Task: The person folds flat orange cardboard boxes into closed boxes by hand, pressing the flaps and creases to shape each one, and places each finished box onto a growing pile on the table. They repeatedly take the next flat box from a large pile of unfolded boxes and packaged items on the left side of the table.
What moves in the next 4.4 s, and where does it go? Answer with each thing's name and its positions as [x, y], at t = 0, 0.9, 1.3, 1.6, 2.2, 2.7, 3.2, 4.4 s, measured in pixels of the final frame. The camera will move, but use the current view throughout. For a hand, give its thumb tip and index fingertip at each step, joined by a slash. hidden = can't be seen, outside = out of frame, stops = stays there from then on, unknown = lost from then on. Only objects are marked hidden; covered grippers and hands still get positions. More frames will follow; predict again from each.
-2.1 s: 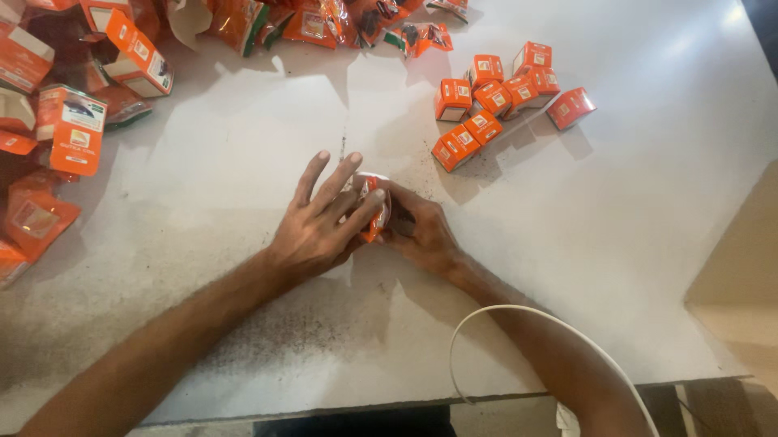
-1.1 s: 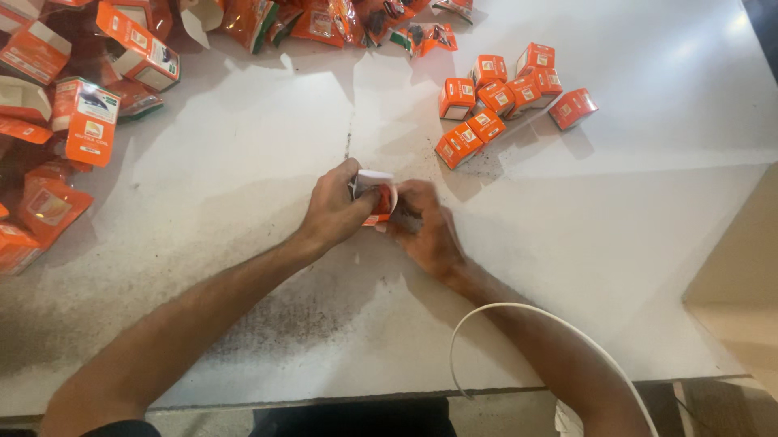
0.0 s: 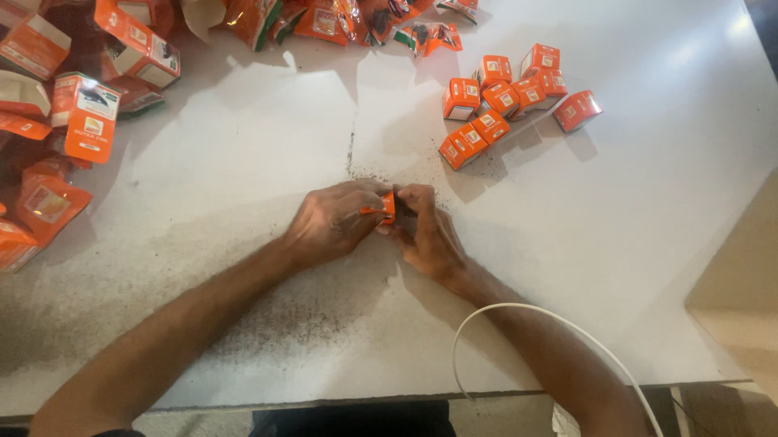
orange cardboard box: [384, 209] [515, 125] stops
orange cardboard box: hidden [428, 174] [404, 177] [393, 188] [386, 197] [377, 195] [377, 204] [488, 111]
orange plastic packet: hidden hidden [369, 24] [349, 136] [385, 200] hidden hidden hidden
left hand: [384, 221]/[381, 206] [411, 171]/[407, 156] [366, 79]/[371, 37] [355, 147]/[358, 125] [385, 209]/[385, 199] [376, 187]/[378, 174] [367, 219]/[383, 192] unknown
right hand: [383, 225]/[407, 191] [400, 194]/[438, 142] [394, 205]/[411, 166] [389, 216]/[400, 183] [381, 229]/[384, 187] [379, 223]/[389, 192] [376, 221]/[400, 195] [409, 187]/[436, 139]

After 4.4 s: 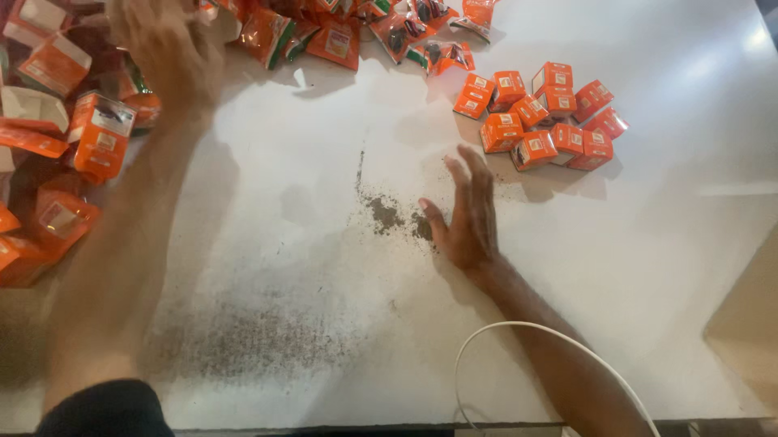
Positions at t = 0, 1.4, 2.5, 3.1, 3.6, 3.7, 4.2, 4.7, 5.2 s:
orange cardboard box: hidden [398, 217] [387, 210] [392, 220] [396, 219] [394, 223] [478, 140] stops
orange cardboard box: hidden hidden [101, 130] [101, 130] [101, 130] [101, 130] [308, 191] [380, 215] [392, 218]
orange plastic packet: hidden [387, 235] [382, 209] hidden hidden hidden hidden hidden hidden
right hand: [419, 203]/[447, 157] [395, 240]/[399, 218] [391, 236]/[394, 202] [394, 235]/[412, 199] [394, 239]/[404, 200] [397, 231]/[398, 202] [386, 235]/[386, 199] [379, 237]/[386, 193] [382, 243]/[394, 211]

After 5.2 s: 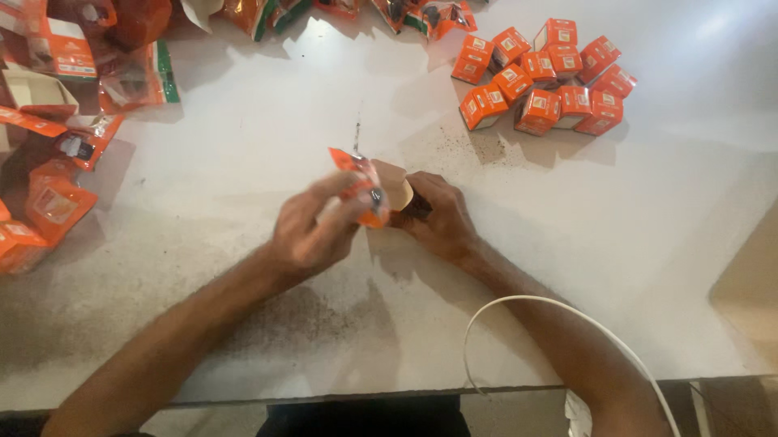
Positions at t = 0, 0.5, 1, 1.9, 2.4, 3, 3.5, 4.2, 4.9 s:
orange cardboard box: hidden hidden hidden hidden hidden hidden hidden [285, 138] [404, 191]
orange plastic packet: hidden hidden hidden hidden hidden hidden hidden [330, 69] [343, 79]
left hand: [359, 196]/[361, 180] [386, 207]/[392, 197] [378, 181]/[381, 173] [383, 196]/[393, 176] [383, 223]/[374, 212] [294, 104]/[282, 73] unknown
right hand: [384, 218]/[395, 186] [385, 220]/[395, 185] [384, 216]/[393, 184] [386, 216]/[406, 193] [386, 218]/[405, 173] [495, 75]/[526, 27] [471, 108]/[487, 58] [429, 132]/[445, 87] [408, 214]/[412, 179]

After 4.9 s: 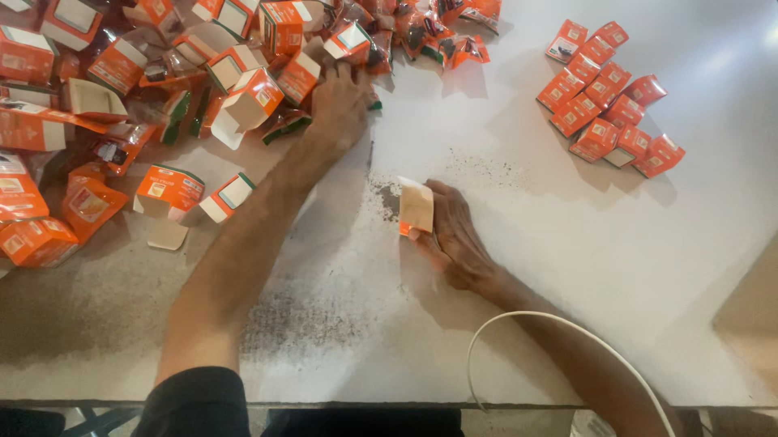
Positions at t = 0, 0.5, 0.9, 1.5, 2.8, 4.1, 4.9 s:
orange cardboard box: [415, 209] [417, 213] [414, 221] [409, 219] [405, 224] [406, 227] [530, 121]
orange cardboard box: [349, 44] [349, 44] [349, 44] [349, 44] [349, 44] [349, 44] [412, 209]
orange plastic packet: [362, 102] [346, 168] [347, 164] [416, 241] hidden hidden hidden
left hand: [374, 96]/[361, 56] [353, 214]/[356, 171] [364, 186]/[355, 158] [408, 258]/[414, 224] [393, 228]/[405, 215] [392, 260]/[409, 236] [297, 127]/[266, 98]
right hand: [417, 231]/[423, 197] [410, 237]/[418, 201] [410, 246]/[424, 211] [403, 258]/[411, 217] [406, 251]/[412, 221] [410, 245]/[416, 223] [407, 234]/[420, 192]

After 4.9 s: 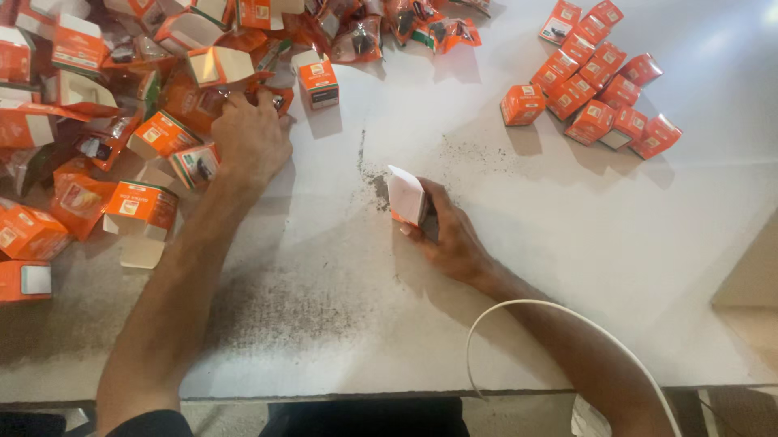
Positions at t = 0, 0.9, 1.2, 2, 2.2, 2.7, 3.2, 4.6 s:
orange cardboard box: [407, 199] [409, 208] [408, 204] [404, 206] [410, 213] [402, 210] [514, 120] [514, 120]
orange cardboard box: [197, 166] [197, 166] [197, 166] [197, 166] [197, 166] [197, 166] [345, 243] [403, 205]
orange plastic packet: [270, 100] [412, 220] [404, 219] hidden hidden hidden hidden hidden
orange plastic packet: [194, 100] [194, 100] [194, 100] [194, 100] [194, 100] [194, 100] [194, 100] [403, 213]
left hand: [287, 119]/[255, 90] [405, 227]/[408, 204] [401, 199]/[383, 161] [408, 200]/[402, 197] [398, 231]/[406, 207] [393, 245]/[409, 213] [310, 257]/[333, 225] [395, 243]/[397, 208]
right hand: [402, 225]/[415, 182] [397, 239]/[408, 208] [398, 237]/[418, 199] [400, 230]/[414, 211] [402, 228]/[425, 201] [404, 230]/[409, 214] [369, 270]/[378, 211] [392, 243]/[403, 201]

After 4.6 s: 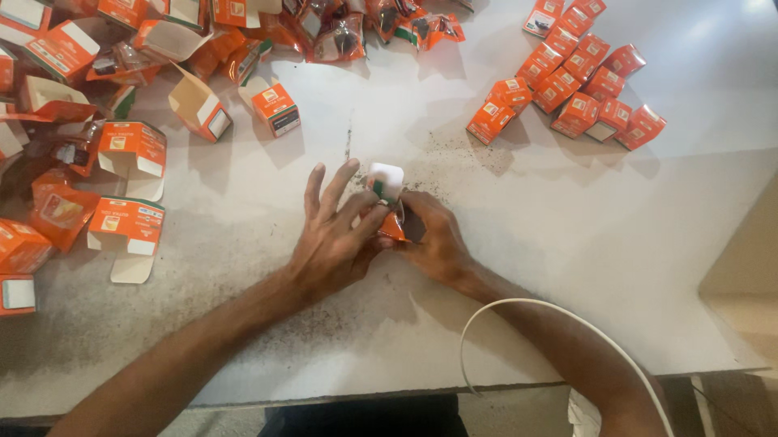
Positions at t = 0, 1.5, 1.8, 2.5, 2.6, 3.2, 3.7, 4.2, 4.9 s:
orange cardboard box: [390, 203] [383, 218] [390, 216] [466, 133] stops
orange cardboard box: [275, 108] [275, 108] [275, 108] [296, 115] [376, 153] [399, 181] [391, 189] [390, 195] [383, 202]
orange plastic packet: hidden hidden hidden hidden hidden [381, 113] [391, 214] [386, 199] hidden
left hand: [385, 241]/[386, 206] [377, 240]/[383, 211] [384, 231]/[379, 218] [312, 135]/[300, 103] [362, 177]/[375, 147] [377, 116]/[376, 97] [377, 214]/[388, 204] [382, 190]/[369, 157] [380, 192]/[376, 190]
right hand: [382, 241]/[392, 198] [382, 236]/[414, 202] [384, 235]/[409, 201] [402, 206]/[430, 150] [405, 202]/[428, 148] [403, 209]/[418, 166] [392, 228]/[395, 188] [389, 227]/[401, 181] [388, 225]/[391, 194]

